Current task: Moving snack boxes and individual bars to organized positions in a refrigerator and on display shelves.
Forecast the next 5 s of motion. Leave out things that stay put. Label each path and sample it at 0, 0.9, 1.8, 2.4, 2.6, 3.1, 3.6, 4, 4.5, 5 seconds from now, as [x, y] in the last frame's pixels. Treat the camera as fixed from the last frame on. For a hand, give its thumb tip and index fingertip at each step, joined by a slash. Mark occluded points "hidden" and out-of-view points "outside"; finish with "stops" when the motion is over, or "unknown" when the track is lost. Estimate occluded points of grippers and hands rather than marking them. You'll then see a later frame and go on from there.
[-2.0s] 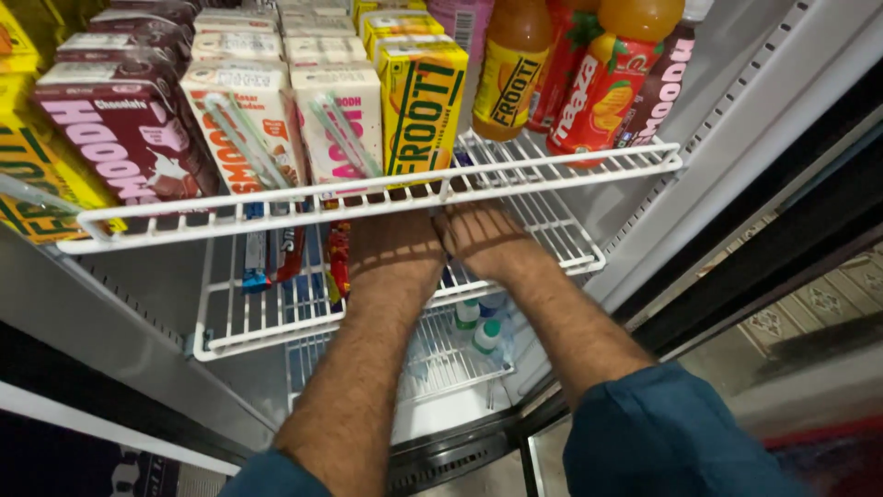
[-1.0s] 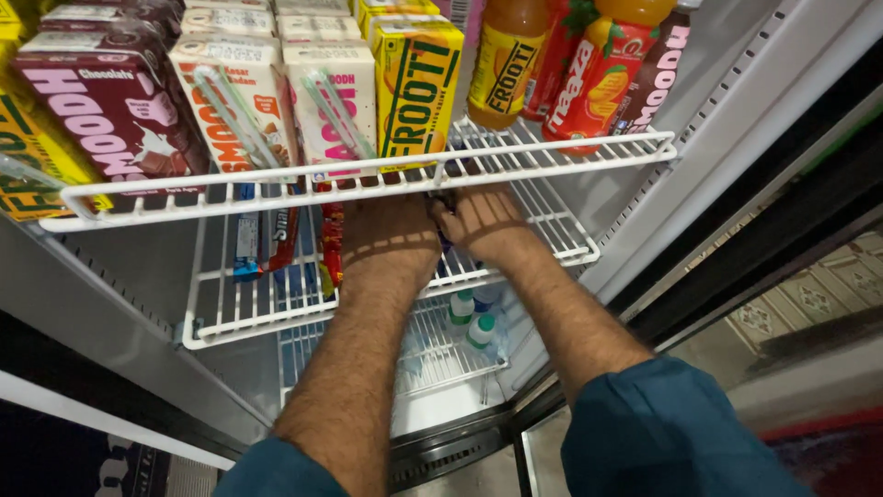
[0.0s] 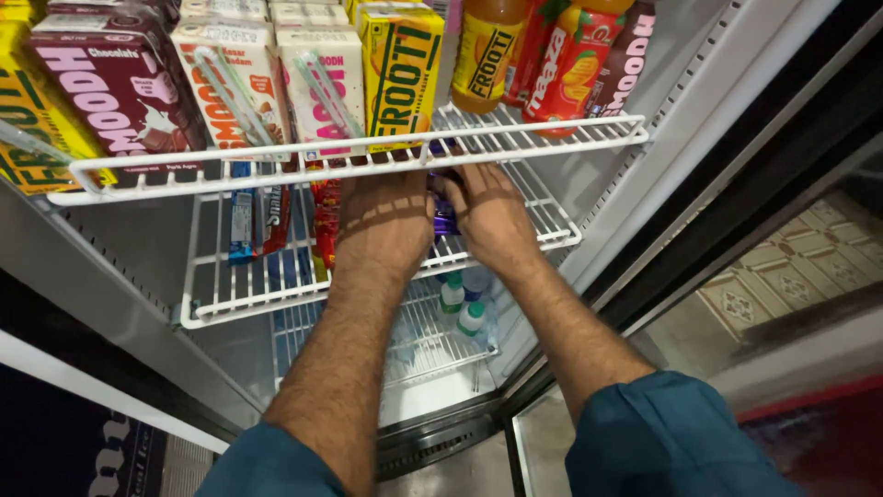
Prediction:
purple chocolate bar: [443, 218] [444, 202] [442, 204] [436, 201] [427, 201] [426, 197] [428, 226] stops
left hand: [426, 191]/[416, 162] [430, 209]/[408, 177] [426, 211]/[411, 189] [427, 206]/[405, 171] [422, 191]/[399, 157] [427, 203]/[393, 157] [434, 230]/[400, 154] [356, 328]/[307, 226] [226, 475]/[177, 331] outside
right hand: [444, 186]/[449, 166] [440, 214]/[461, 169] [451, 232]/[456, 182] [447, 199]/[454, 172] [440, 192]/[452, 185] [434, 210]/[442, 179] [432, 231]/[465, 170] [405, 282]/[448, 196] outside/[316, 348] outside

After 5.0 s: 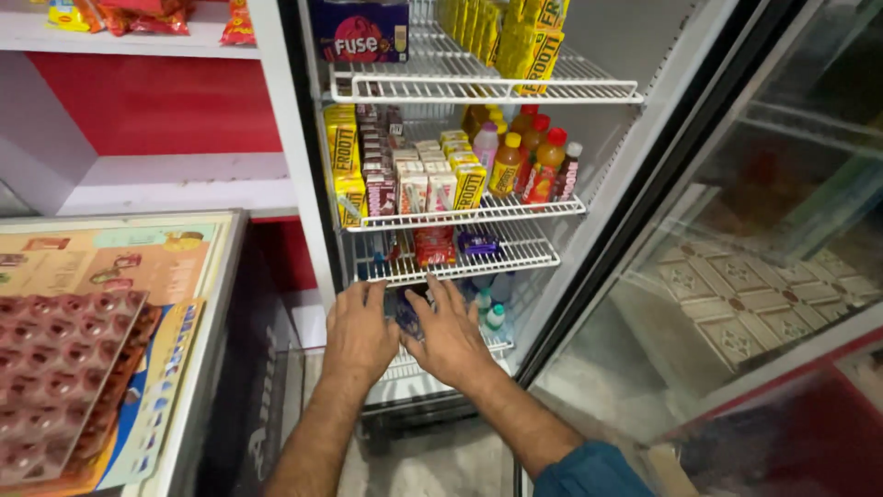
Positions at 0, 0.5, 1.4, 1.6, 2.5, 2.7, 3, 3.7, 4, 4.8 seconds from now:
glass refrigerator door with black frame: [745, 262] [745, 262] [706, 467] [673, 450] [458, 242] [423, 220] [424, 210] [431, 244] stops
left hand: [392, 322]/[380, 280] [348, 353]/[333, 305] [227, 402]/[195, 345] [213, 385]/[181, 324] [194, 315]/[178, 261] [180, 304]/[161, 249] [174, 289]/[154, 237] [171, 289]/[152, 235] [119, 306]/[96, 250] outside
right hand: [402, 339]/[412, 293] [354, 364]/[362, 303] [240, 415]/[248, 331] [224, 396]/[223, 312] [225, 311]/[211, 262] [213, 294]/[205, 257] [246, 273]/[228, 226] [228, 286]/[231, 233] [140, 294]/[164, 229] outside

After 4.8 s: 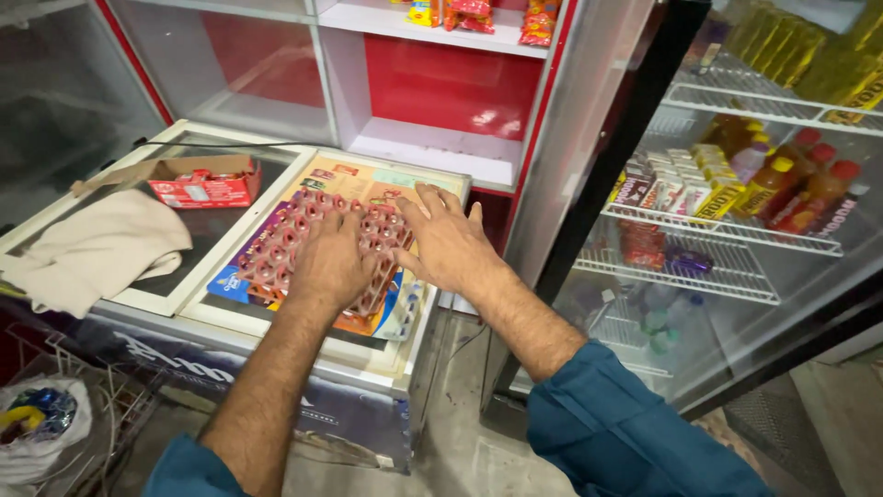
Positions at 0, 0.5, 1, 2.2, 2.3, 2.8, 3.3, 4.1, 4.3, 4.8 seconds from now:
red KitKat box: [204, 182] [204, 182] [204, 182] [204, 182] [204, 182] [204, 182] [213, 183] [225, 190] [224, 191] [223, 201]
left hand: [374, 257]/[356, 212] [268, 248]/[255, 209] [152, 240]/[137, 205] [133, 170]/[121, 140] [130, 169]/[121, 141] [119, 154]/[120, 124] [151, 156]/[150, 127] [176, 170]/[180, 136] [163, 170]/[180, 137] [151, 177]/[177, 138]
right hand: [398, 260]/[402, 200] [286, 255]/[291, 196] [170, 237]/[177, 183] [147, 161]/[146, 116] [146, 160]/[143, 114] [126, 150]/[129, 104] [155, 151]/[157, 109] [166, 168]/[191, 135] [161, 168]/[196, 137] [185, 176]/[189, 135]

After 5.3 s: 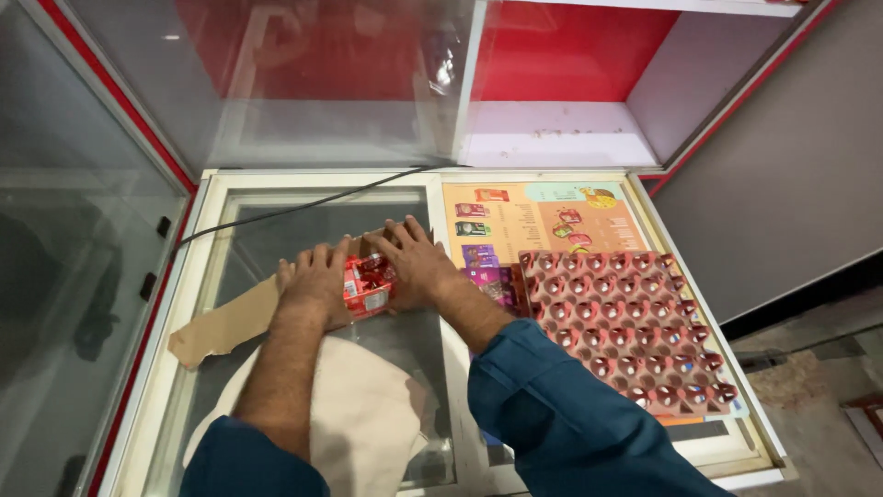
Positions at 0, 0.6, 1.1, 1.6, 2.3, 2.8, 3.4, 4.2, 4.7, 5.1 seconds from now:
red KitKat box: [366, 283] [353, 285] [350, 281] [351, 279] [350, 278] [347, 279] [355, 274] [334, 274] [355, 266] [355, 269]
left hand: [362, 320]/[342, 236] [336, 318]/[338, 242] [354, 316]/[335, 240] [352, 316]/[329, 239] [332, 265]/[310, 240] [316, 255]/[275, 245] [291, 258]/[258, 234] [374, 257]/[365, 232] [344, 290]/[332, 239] [346, 300]/[330, 245]
right hand: [392, 315]/[368, 234] [375, 313]/[365, 238] [379, 304]/[368, 241] [367, 310]/[363, 235] [375, 309]/[371, 232] [374, 310]/[371, 231] [374, 308]/[373, 231] [368, 300]/[373, 240] [384, 274]/[387, 229] [411, 252]/[408, 198]

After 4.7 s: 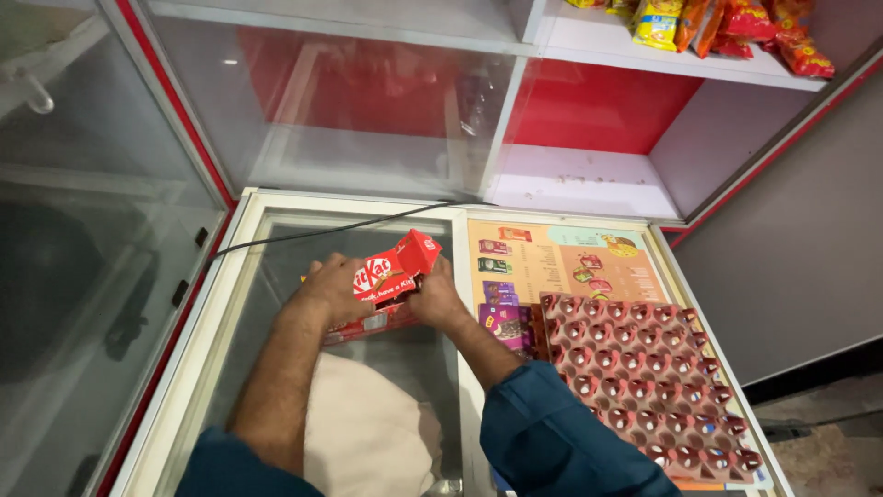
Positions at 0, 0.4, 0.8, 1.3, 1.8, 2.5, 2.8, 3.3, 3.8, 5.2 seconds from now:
red KitKat box: [377, 287] [377, 291] [373, 293] [372, 289] [369, 284] [356, 269] [354, 264] [352, 237] [334, 184] outside
left hand: [368, 312]/[360, 261] [370, 322]/[358, 267] [362, 333]/[349, 264] [343, 333]/[338, 255] [345, 330]/[332, 256] [335, 305]/[294, 251] [332, 299]/[304, 245] [326, 261]/[277, 214] [284, 188]/[245, 161] outside
right hand: [405, 298]/[413, 255] [435, 280]/[438, 228] [389, 292]/[404, 265] [398, 324]/[398, 261] [401, 317]/[419, 245] [405, 297]/[430, 233] [400, 290]/[425, 227] [393, 263]/[422, 195] [374, 219]/[416, 143] outside

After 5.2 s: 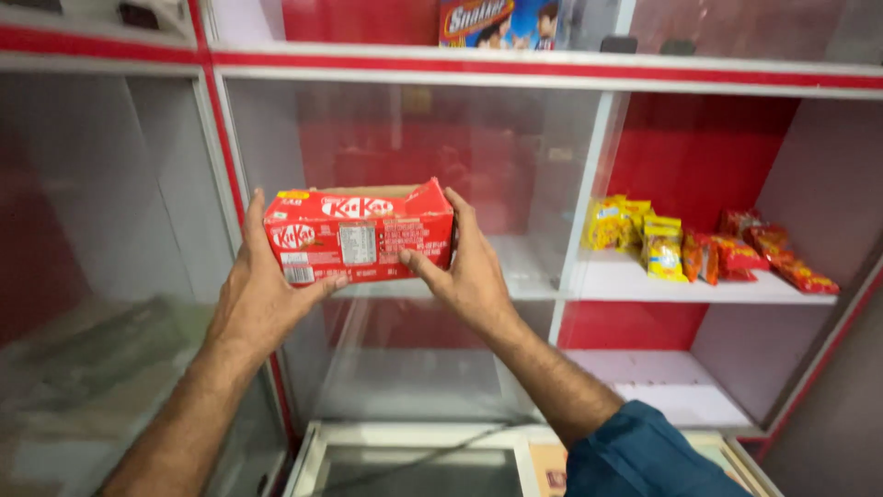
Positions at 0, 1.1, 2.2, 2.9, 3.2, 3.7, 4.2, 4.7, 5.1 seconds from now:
red KitKat box: [359, 236] [340, 195] [330, 94] [323, 55] [330, 53] [335, 54] [337, 60] [347, 61] [343, 55]
left hand: [345, 281]/[246, 190] [308, 238]/[239, 143] [300, 148]/[218, 24] [297, 108]/[217, 1] [306, 103]/outside [302, 82]/[247, 11] [291, 80]/[267, 46] [297, 87]/[283, 91] [320, 92]/[290, 80]
right hand: [403, 255]/[451, 188] [393, 239]/[407, 152] [386, 146]/[398, 44] [369, 106]/[384, 21] [375, 102]/[393, 21] [383, 94]/[389, 30] [372, 98]/[376, 62] [364, 121]/[382, 72] [393, 111]/[418, 67]

